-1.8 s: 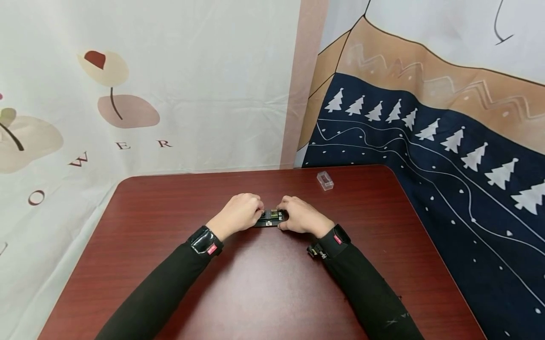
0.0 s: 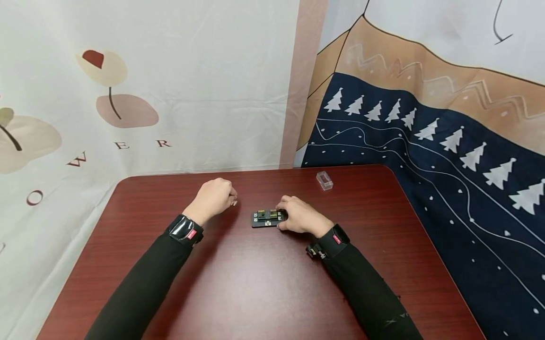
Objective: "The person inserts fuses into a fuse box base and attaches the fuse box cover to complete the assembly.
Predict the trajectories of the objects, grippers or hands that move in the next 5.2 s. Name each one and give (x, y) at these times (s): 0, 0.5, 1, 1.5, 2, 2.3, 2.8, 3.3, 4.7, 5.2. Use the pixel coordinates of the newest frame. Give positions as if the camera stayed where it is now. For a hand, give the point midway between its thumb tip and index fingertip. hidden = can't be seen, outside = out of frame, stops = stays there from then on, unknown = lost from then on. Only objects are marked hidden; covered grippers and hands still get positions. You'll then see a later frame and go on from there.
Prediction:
small metal fuse: (234, 202) (235, 201) (234, 202) (234, 202) (235, 203) (236, 203) (236, 203) (234, 203) (254, 203) (260, 209)
left hand: (235, 199) (235, 200) (234, 201) (234, 203) (235, 202) (235, 202) (233, 203) (232, 203) (252, 205) (258, 209)

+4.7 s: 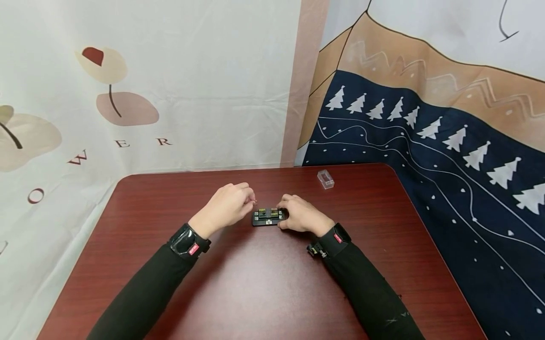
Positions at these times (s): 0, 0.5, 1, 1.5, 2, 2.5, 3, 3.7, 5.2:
small metal fuse: (255, 202) (261, 208) (263, 211) (263, 212) (263, 212) hidden hidden hidden hidden
left hand: (253, 203) (259, 208) (262, 213) (262, 214) (262, 215) (262, 216) (261, 218) stops

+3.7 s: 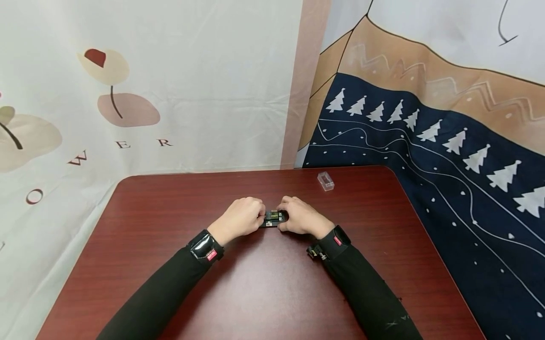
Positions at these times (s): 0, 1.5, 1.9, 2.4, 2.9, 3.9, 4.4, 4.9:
right hand: (280, 222) (279, 221) (279, 221) (279, 221) (279, 221) (330, 178) stops

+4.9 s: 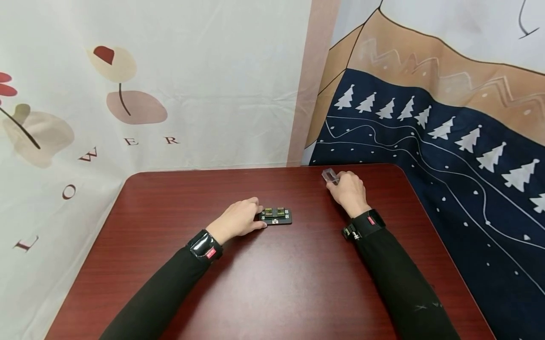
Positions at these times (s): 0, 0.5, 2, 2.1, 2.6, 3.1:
clear plastic fuse box cover: (330, 177) (316, 180) (273, 209) stops
right hand: (336, 180) (322, 183) (279, 212) stops

